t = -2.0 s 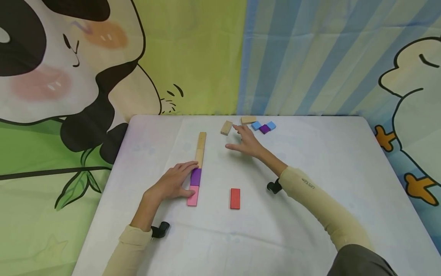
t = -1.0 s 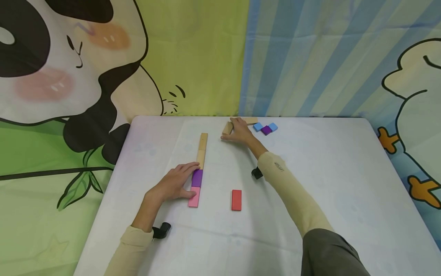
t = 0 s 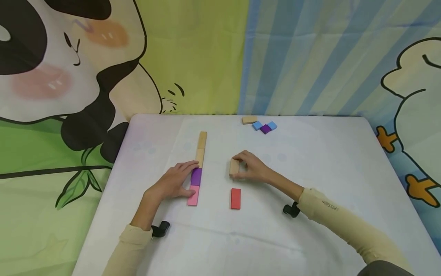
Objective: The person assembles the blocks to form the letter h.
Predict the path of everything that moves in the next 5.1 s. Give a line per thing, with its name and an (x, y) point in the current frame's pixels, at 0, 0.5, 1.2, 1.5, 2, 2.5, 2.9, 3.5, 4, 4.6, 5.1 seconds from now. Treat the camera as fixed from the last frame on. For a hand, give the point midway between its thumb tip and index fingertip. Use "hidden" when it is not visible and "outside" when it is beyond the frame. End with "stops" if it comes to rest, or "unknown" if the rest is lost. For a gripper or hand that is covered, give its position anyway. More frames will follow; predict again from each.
plain wooden rectangular block: (234, 168) (236, 178) stops
right hand: (231, 168) (233, 180) (233, 182) (233, 181) (233, 180) (233, 178) (241, 149) (247, 119) (245, 117) (244, 120) (242, 119)

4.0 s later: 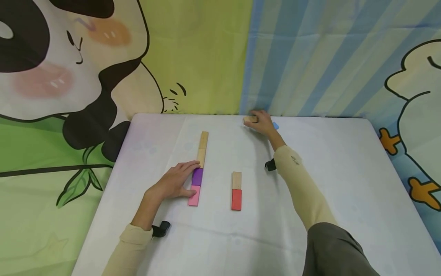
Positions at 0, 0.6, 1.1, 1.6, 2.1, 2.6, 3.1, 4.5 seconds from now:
plain wooden rectangular block: (249, 120) (249, 121) (247, 120) (231, 134) (218, 153) (213, 158) stops
right hand: (247, 117) (246, 120) (244, 120) (227, 135) (213, 154) (208, 159) stops

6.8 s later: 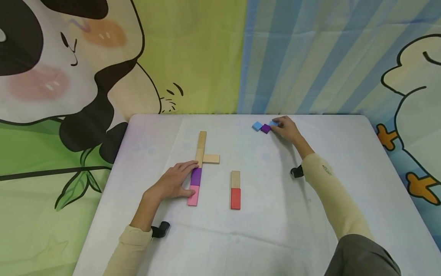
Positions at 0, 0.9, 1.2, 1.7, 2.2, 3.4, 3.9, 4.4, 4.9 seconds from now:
light blue square block: (274, 123) (277, 126) (277, 119) (240, 148) (228, 155) (224, 159) stops
right hand: (271, 123) (277, 126) (276, 120) (240, 150) (228, 158) (222, 161) (225, 155) (241, 148) (259, 129)

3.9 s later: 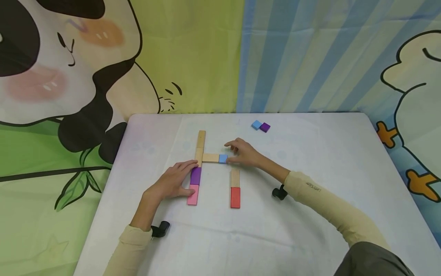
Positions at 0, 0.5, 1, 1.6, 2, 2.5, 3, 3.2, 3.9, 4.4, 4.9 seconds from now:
purple square block: (265, 127) (265, 127) (265, 127) (265, 127) (265, 127) (265, 126) (262, 129) (250, 140) (233, 156) stops
right hand: (225, 154) (241, 147) (258, 128) (263, 121) (263, 125) (263, 127) (259, 130) (248, 141) (230, 158) stops

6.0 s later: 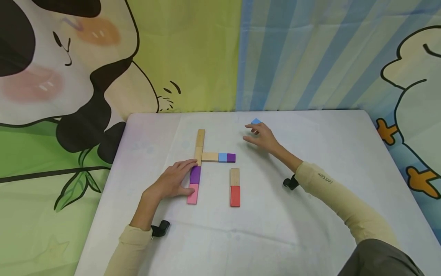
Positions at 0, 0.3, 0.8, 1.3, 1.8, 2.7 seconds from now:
light blue square block: (256, 121) (256, 121) (256, 121) (256, 124) (238, 152) (236, 164)
right hand: (244, 133) (249, 122) (253, 120) (254, 123) (237, 153) (234, 166)

